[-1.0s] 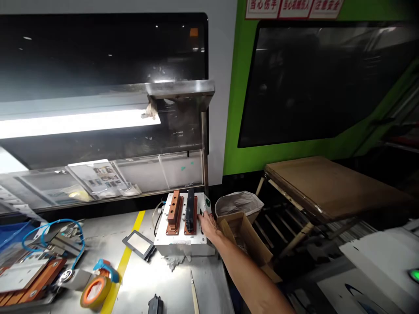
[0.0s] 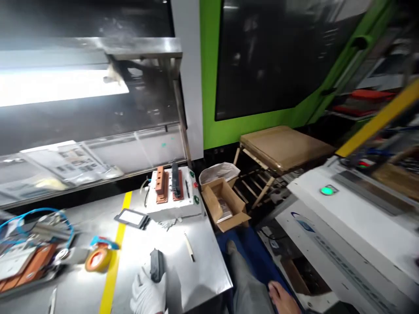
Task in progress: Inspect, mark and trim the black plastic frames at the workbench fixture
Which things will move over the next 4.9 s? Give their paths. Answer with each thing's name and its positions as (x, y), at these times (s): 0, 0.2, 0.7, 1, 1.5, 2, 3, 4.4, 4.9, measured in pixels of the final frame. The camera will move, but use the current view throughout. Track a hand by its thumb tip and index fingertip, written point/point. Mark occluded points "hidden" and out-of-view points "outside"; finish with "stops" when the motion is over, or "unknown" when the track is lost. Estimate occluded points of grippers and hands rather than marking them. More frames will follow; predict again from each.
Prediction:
black plastic frame with window: (156, 265) (156, 269) (148, 301) (145, 300) (150, 300) (146, 307) (158, 291) (165, 282) (171, 286)
slim cream-handled trimming knife: (189, 247) (189, 247) (188, 243) (213, 272) (210, 284) (216, 268) (219, 264) (221, 291) (221, 296)
left hand: (163, 271)/(143, 267) (162, 278)/(154, 275) (149, 307)/(153, 293) (157, 303)/(155, 285) (166, 301)/(158, 281) outside/(154, 294) (147, 307)/(162, 281) (159, 297)/(163, 277) (158, 302)/(164, 276)
right hand: (261, 276)/(255, 279) (215, 253)/(212, 250) (190, 248)/(189, 245) (215, 284)/(206, 270) (216, 292)/(202, 282) (219, 280)/(208, 269) (221, 273)/(211, 267) (211, 293)/(191, 293) (214, 307)/(193, 308)

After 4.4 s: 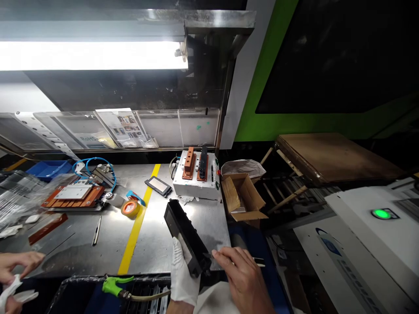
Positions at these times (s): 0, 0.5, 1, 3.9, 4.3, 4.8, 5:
black plastic frame with window: (187, 237) (192, 242) (199, 248) (210, 249) (212, 263) (217, 266) (218, 268)
slim cream-handled trimming knife: (236, 260) (236, 263) (231, 252) (242, 220) (241, 230) (245, 224) (243, 212)
left hand: (182, 245)/(185, 234) (180, 248)/(186, 232) (184, 246)/(194, 232) (200, 238)/(217, 243) (210, 235)/(220, 259) unknown
right hand: (229, 257)/(212, 249) (232, 266)/(216, 259) (228, 253)/(212, 249) (243, 224)/(235, 218) (245, 232)/(233, 233) (240, 235)/(228, 240) (245, 217)/(236, 212)

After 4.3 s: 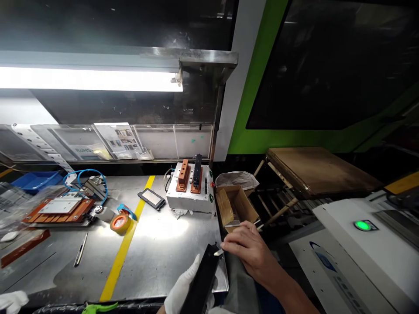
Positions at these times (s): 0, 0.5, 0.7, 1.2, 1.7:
black plastic frame with window: (202, 281) (206, 285) (208, 286) (189, 249) (191, 253)
slim cream-handled trimming knife: (230, 244) (234, 237) (233, 226) (228, 268) (217, 274)
right hand: (234, 246)/(222, 248) (229, 250)/(218, 255) (235, 231)/(226, 225) (229, 276)/(221, 263) (218, 283)/(207, 273)

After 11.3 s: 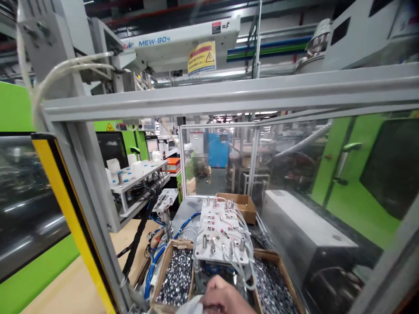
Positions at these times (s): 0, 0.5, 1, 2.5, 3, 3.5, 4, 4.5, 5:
right hand: outside/(197, 313) (228, 230)/(227, 236) (229, 239)/(232, 242) (226, 236)/(229, 233) (212, 302)/(208, 303) (225, 240)/(224, 242) (226, 243)/(224, 244) (212, 289)/(208, 289) (215, 235)/(217, 237)

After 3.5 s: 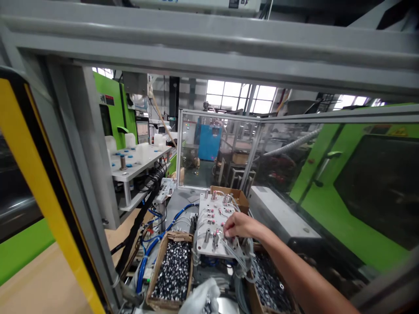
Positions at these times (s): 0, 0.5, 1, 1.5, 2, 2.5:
right hand: (229, 234)/(226, 236) (228, 237)/(226, 237) (222, 287)/(217, 287) (219, 228)/(219, 231) (219, 232)/(218, 235) (216, 223)/(221, 229)

